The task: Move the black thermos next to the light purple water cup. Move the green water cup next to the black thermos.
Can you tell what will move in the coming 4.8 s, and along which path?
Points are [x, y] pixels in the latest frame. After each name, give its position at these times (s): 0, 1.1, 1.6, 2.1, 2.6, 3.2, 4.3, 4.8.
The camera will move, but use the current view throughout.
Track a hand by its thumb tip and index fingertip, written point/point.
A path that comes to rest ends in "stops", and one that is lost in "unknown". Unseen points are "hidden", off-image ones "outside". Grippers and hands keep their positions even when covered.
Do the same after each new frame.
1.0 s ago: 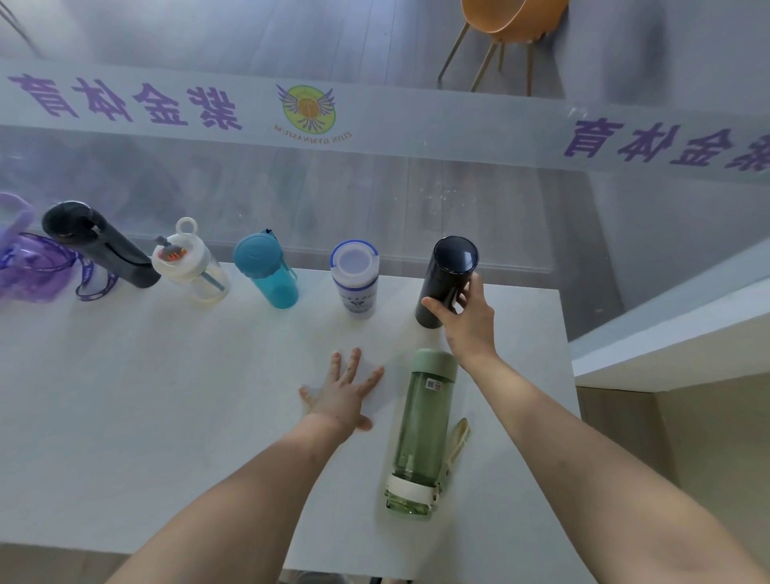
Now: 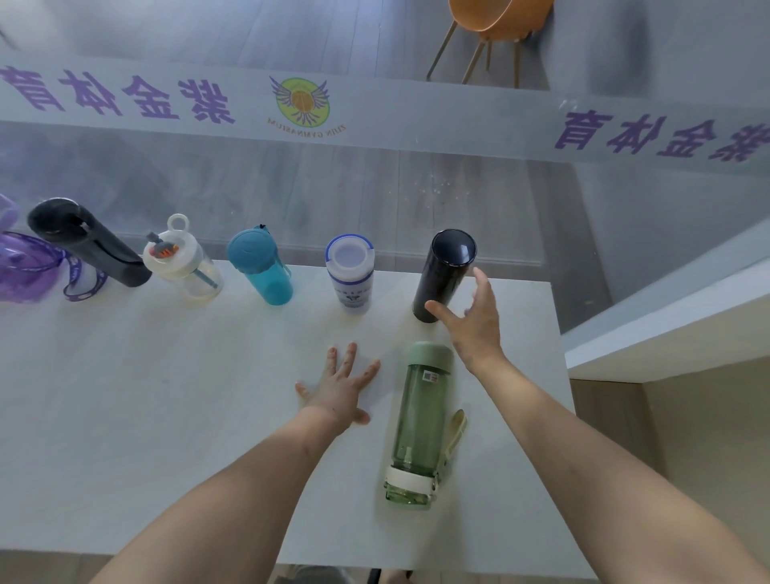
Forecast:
green water bottle with strap: [420, 421] [453, 390] [549, 351] [544, 356] [542, 351] [532, 297] [536, 282] [535, 282]
left hand: [362, 419]/[376, 360] [369, 427]/[372, 381] [404, 409]/[414, 364] [406, 418]/[418, 363] stops
right hand: [429, 301]/[469, 272] [471, 420]/[470, 362] [509, 368]/[562, 358] [517, 386]/[556, 363] [509, 382]/[544, 362] [500, 326]/[537, 310] [504, 309]/[544, 296] [502, 310]/[542, 293]

